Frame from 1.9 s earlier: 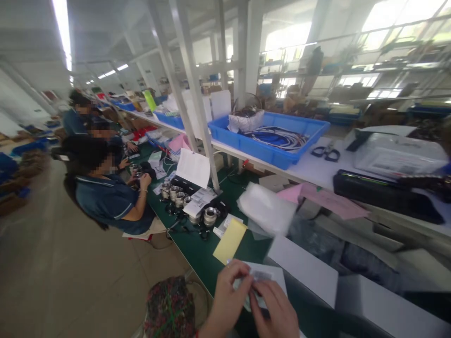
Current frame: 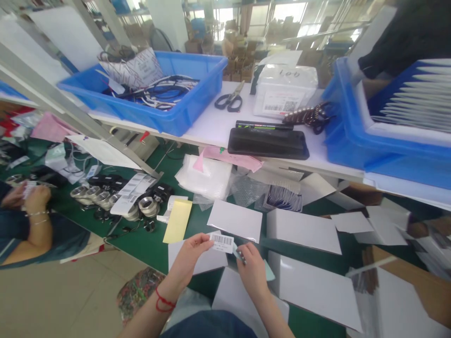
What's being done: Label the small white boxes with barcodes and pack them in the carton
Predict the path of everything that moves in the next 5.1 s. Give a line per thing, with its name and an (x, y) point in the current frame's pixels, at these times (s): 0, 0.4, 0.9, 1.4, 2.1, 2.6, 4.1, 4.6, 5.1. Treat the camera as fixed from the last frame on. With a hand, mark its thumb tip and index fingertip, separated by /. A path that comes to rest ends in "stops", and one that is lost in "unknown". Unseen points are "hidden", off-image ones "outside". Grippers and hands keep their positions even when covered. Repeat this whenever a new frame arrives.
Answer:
barcode label strip with blue backing: (254, 262) (236, 249) (236, 249) (236, 249) (236, 249) (236, 249) (236, 249) (236, 249) (233, 244)
barcode label: (222, 242) (230, 230) (234, 223) (235, 216) (235, 213) stops
left hand: (214, 242)/(210, 245) (224, 229)/(221, 233) (226, 220)/(227, 226) (228, 213)/(228, 218) (224, 211)/(226, 211) (227, 209)/(227, 211) (230, 209)/(229, 212) (228, 208)/(226, 207) (218, 228)/(219, 230)
right hand: (243, 255)/(237, 254) (243, 234)/(242, 239) (243, 225)/(243, 230) (241, 220)/(241, 224) (241, 215)/(241, 219) (241, 215)/(241, 220) (244, 217)/(243, 220) (247, 216)/(250, 217) (232, 247)/(233, 248)

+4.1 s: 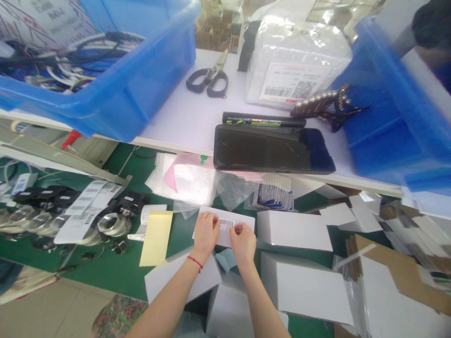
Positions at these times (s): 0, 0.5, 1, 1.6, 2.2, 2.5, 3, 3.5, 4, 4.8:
barcode label strip with blue backing: (226, 259) (226, 259) (225, 256) (263, 288) (262, 308) (281, 317) (314, 289) (311, 255) (298, 241) (300, 245)
barcode label: hidden hidden hidden hidden hidden hidden (345, 303) (328, 248) (309, 224) (303, 221)
left hand: (218, 220)/(218, 224) (216, 220)/(213, 218) (207, 254)/(208, 254) (240, 314)/(239, 300) outside outside (352, 316)/(335, 307) (337, 251)/(324, 255) (310, 237)/(311, 231) (313, 239)/(321, 227)
right hand: (236, 228)/(234, 231) (239, 226)/(242, 227) (224, 266)/(225, 266) (307, 332)/(289, 303) outside/(313, 305) outside (366, 326)/(354, 321) (345, 254)/(329, 248) (315, 226)/(305, 227) (313, 225)/(304, 228)

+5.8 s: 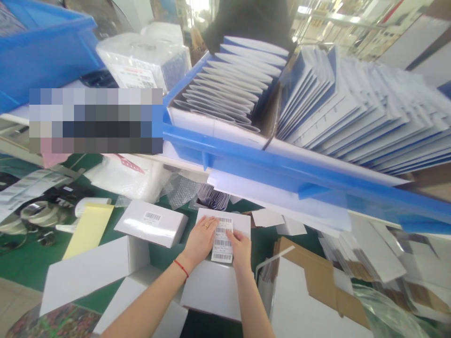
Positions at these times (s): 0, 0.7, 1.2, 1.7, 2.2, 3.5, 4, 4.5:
barcode label strip with blue backing: (223, 244) (217, 331) (219, 310) (223, 318) (223, 318) outside outside outside
barcode label: hidden (221, 305) (222, 285) (221, 281) (221, 280) (222, 285) stops
barcode label: hidden hidden hidden hidden hidden (169, 336) (156, 312) (158, 306)
left hand: (211, 231)/(220, 222) (219, 311)/(212, 316) (206, 302)/(209, 300) (221, 319)/(232, 299) (224, 313)/(234, 295) outside (118, 326)/(117, 332) outside
right hand: (226, 230)/(224, 232) (227, 312)/(224, 309) (228, 295)/(225, 295) (230, 290)/(225, 292) (230, 291)/(224, 291) outside (143, 336)/(141, 336) (150, 328)/(144, 336)

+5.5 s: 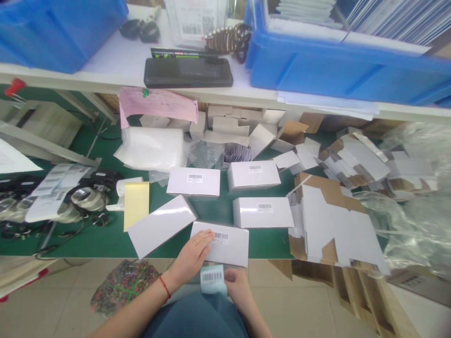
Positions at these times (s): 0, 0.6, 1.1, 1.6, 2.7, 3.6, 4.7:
barcode label strip with blue backing: (213, 279) (173, 259) (158, 247) (165, 240) (164, 250) (167, 247) (174, 224)
barcode label: (212, 276) (174, 246) (153, 235) (158, 226) (153, 225) (154, 225) (152, 227)
left hand: (207, 247)/(215, 237) (174, 245)/(172, 255) (152, 235)/(156, 238) (141, 235)/(140, 244) (160, 238)/(161, 221) (163, 233)/(164, 218) (137, 251)/(135, 236)
right hand: (216, 276)/(219, 281) (181, 246)/(183, 235) (155, 234)/(159, 233) (161, 222)/(167, 225) (162, 221)/(164, 228) (162, 222)/(165, 230) (179, 222)/(181, 217)

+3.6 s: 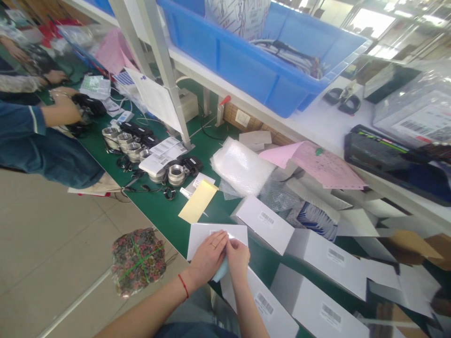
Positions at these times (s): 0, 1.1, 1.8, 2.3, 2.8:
barcode label strip with blue backing: (221, 269) (244, 256) (219, 185) stops
left hand: (223, 250)/(231, 237) (198, 250)/(202, 234) (207, 265)/(211, 228) (211, 269)/(212, 231) (213, 263)/(219, 227)
right hand: (227, 238)/(223, 245) (252, 259)/(249, 250) (267, 250)/(269, 243) (258, 240)/(267, 211) (259, 239)/(269, 208)

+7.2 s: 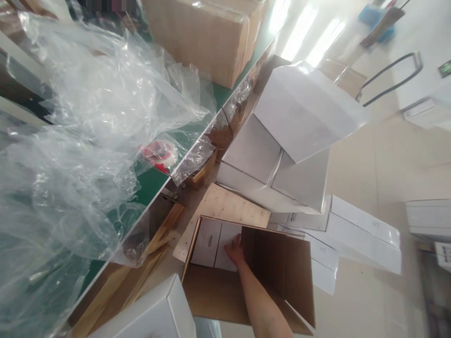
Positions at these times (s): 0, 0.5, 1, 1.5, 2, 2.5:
small white box: hidden (227, 322) (233, 270) (251, 258) (272, 286) (260, 255)
barcode label: hidden (227, 307) (251, 277) (263, 261) hidden hidden
right hand: (226, 244)/(240, 235) (299, 324)/(287, 270) (253, 295)/(261, 251) (260, 286)/(273, 253) (270, 296)/(312, 303) (253, 260)/(282, 262)

